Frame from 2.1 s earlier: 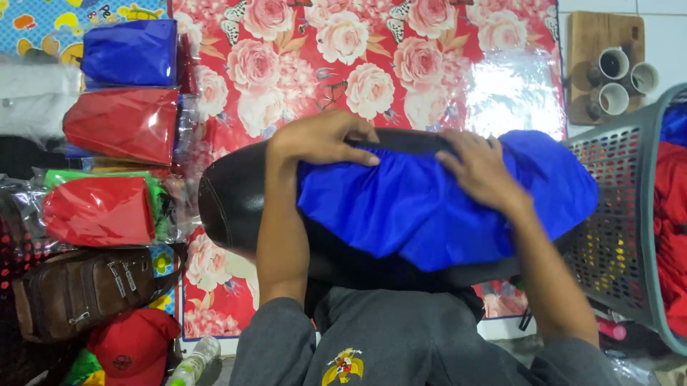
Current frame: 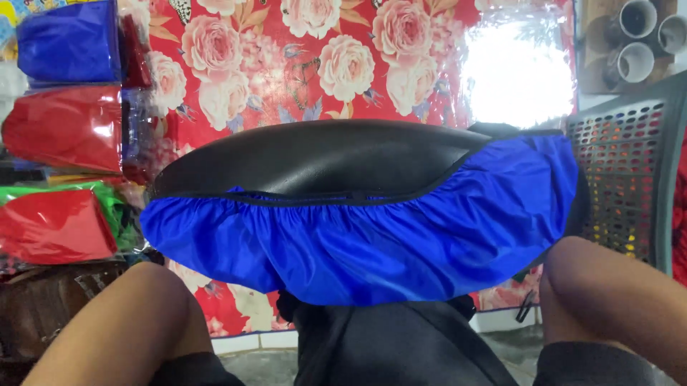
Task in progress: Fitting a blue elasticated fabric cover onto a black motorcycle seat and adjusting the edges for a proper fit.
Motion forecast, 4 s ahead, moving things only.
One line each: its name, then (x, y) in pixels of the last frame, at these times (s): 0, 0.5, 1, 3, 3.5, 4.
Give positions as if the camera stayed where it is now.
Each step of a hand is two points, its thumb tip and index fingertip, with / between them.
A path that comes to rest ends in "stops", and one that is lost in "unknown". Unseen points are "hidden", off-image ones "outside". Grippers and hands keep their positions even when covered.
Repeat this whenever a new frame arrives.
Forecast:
blue elasticated fabric seat cover: (381, 238) (381, 238) (388, 241) (353, 159) (379, 180) (387, 196)

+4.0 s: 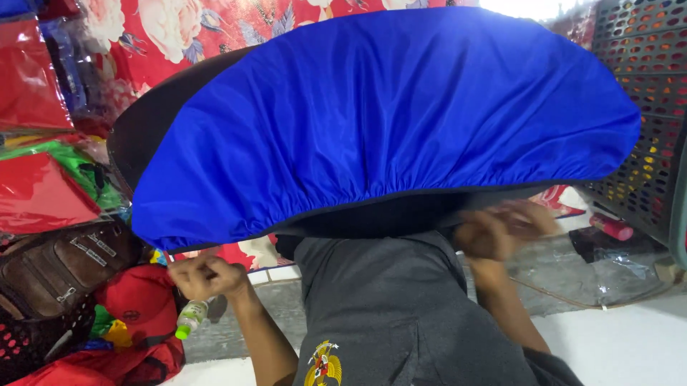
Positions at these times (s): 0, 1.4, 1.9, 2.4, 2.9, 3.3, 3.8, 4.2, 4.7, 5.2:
blue elasticated fabric seat cover: (381, 123) (377, 100) (373, 106) (369, 103) (374, 107) (378, 106) (385, 110) (376, 105) (379, 107) (382, 103)
left hand: (204, 254)/(214, 255) (365, 131)/(369, 111) (334, 99)/(327, 145) (330, 128)/(344, 142) (371, 137)/(371, 148) (340, 125)/(344, 135) (314, 125)/(319, 137) (327, 123)/(334, 119) (301, 72)/(307, 95) (343, 85)/(343, 85)
right hand: (495, 208)/(483, 217) (376, 119)/(368, 115) (378, 126)/(373, 135) (408, 115)/(393, 133) (403, 132)/(396, 149) (448, 117)/(440, 131) (503, 107)/(495, 116) (442, 87)/(452, 88) (472, 81)/(466, 94) (473, 91)/(461, 81)

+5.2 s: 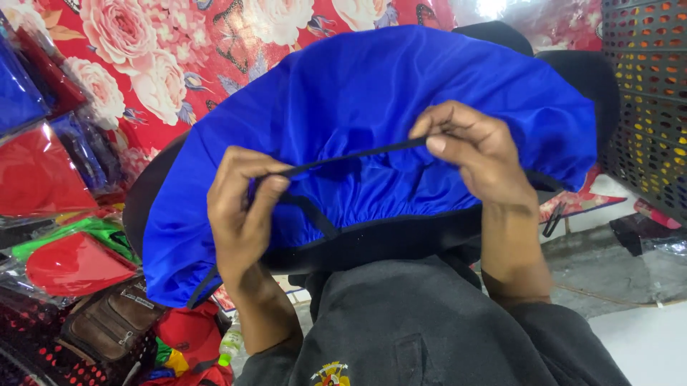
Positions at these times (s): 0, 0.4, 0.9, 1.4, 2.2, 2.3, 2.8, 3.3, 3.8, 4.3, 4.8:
blue elasticated fabric seat cover: (363, 134) (352, 139) (359, 145) (373, 133) (374, 135) (368, 138) (343, 142) (351, 138) (314, 180) (221, 238) (215, 207)
left hand: (284, 170)/(286, 167) (249, 190)/(257, 187) (378, 165)/(381, 170) (341, 148)/(354, 160) (396, 190)/(413, 175) (395, 212)/(392, 207) (354, 135)/(333, 178) (394, 183)/(407, 170) (216, 203)/(219, 208) (233, 218)/(237, 239) (194, 176)/(192, 195)
right hand: (427, 141)/(416, 129) (421, 155)/(412, 172) (426, 172)/(436, 181) (503, 163)/(503, 174) (481, 191)/(485, 176) (513, 217)/(510, 215) (531, 129)/(530, 146) (511, 156)/(506, 154) (450, 188)/(456, 213) (327, 220)/(333, 245) (360, 160)/(362, 174)

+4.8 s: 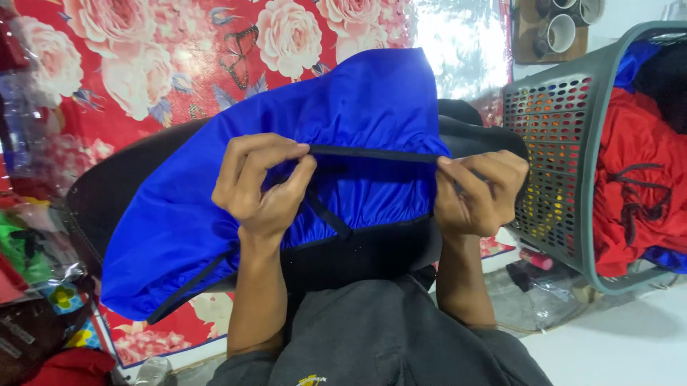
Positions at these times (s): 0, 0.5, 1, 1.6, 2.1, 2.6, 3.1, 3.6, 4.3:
blue elasticated fabric seat cover: (301, 172) (309, 172) (305, 184) (303, 182) (298, 175) (283, 170) (301, 163) (326, 145) (474, 154)
left hand: (293, 137)/(303, 149) (273, 129)/(280, 142) (359, 163)/(363, 158) (331, 126)/(323, 147) (310, 94)/(328, 83) (375, 136)/(386, 129) (309, 112)/(332, 120) (352, 113)/(356, 121) (408, 281)/(401, 287)
right hand: (441, 147)/(440, 159) (507, 133)/(507, 141) (443, 158)/(447, 149) (480, 153)/(465, 159) (475, 125)/(467, 122) (448, 151)/(449, 164) (412, 173)/(414, 184) (443, 149)/(441, 163) (626, 137)/(618, 159)

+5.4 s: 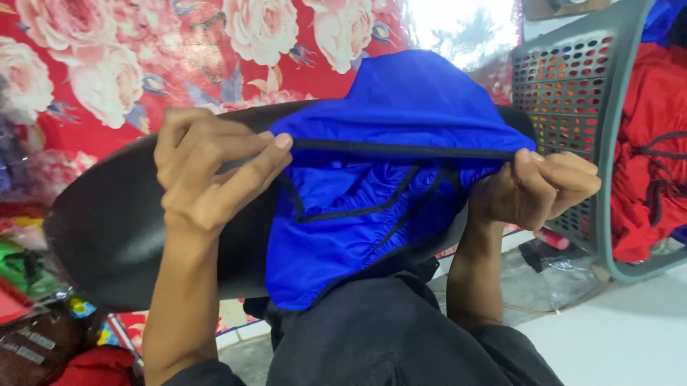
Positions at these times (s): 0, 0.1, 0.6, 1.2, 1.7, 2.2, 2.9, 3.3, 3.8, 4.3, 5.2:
blue elasticated fabric seat cover: (386, 172) (391, 167) (380, 157) (382, 155) (362, 155) (342, 157) (398, 150) (377, 138) (377, 139) (366, 140) (366, 148)
left hand: (285, 135)/(284, 142) (278, 134)/(278, 138) (326, 146)/(329, 145) (310, 119)/(310, 129) (255, 110)/(293, 121) (319, 152)/(323, 157) (306, 186)/(311, 187) (298, 154)/(317, 173) (329, 158)/(325, 158) (290, 128)/(290, 145) (253, 98)/(277, 95)
right hand: (530, 152)/(515, 157) (541, 144)/(522, 155) (417, 167)/(420, 163) (462, 129)/(459, 149) (472, 140)/(468, 157) (384, 178)/(395, 185) (555, 188)/(544, 203) (486, 164)/(488, 171) (425, 194)/(423, 182) (461, 142)/(463, 170) (451, 168)/(458, 169)

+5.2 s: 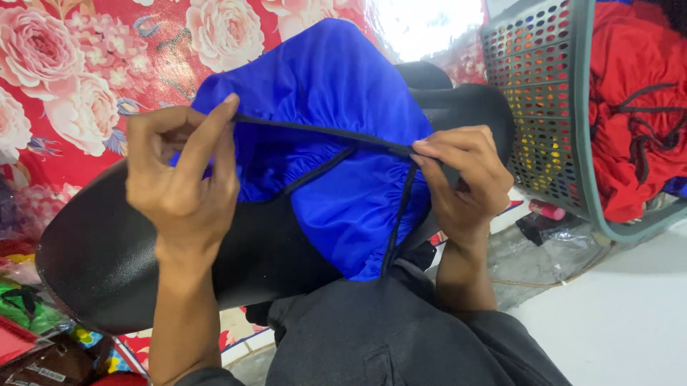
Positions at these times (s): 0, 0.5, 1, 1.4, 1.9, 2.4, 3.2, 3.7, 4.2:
blue elasticated fabric seat cover: (327, 139) (292, 144) (287, 145) (296, 146) (296, 148) (299, 145) (299, 144) (303, 139) (299, 148)
left hand: (211, 105)/(230, 99) (354, 180)/(331, 168) (318, 185)/(295, 189) (313, 165)/(315, 157) (313, 163)/(312, 157) (320, 164)/(322, 159) (323, 164)/(325, 160) (346, 212)/(341, 202) (330, 164)/(336, 166)
right hand: (415, 148)/(421, 148) (365, 161)/(373, 153) (350, 181)/(346, 183) (366, 178)/(357, 190) (365, 182)/(358, 188) (351, 185)/(350, 187) (350, 194)/(349, 191) (374, 159)/(386, 160) (392, 183)/(383, 200)

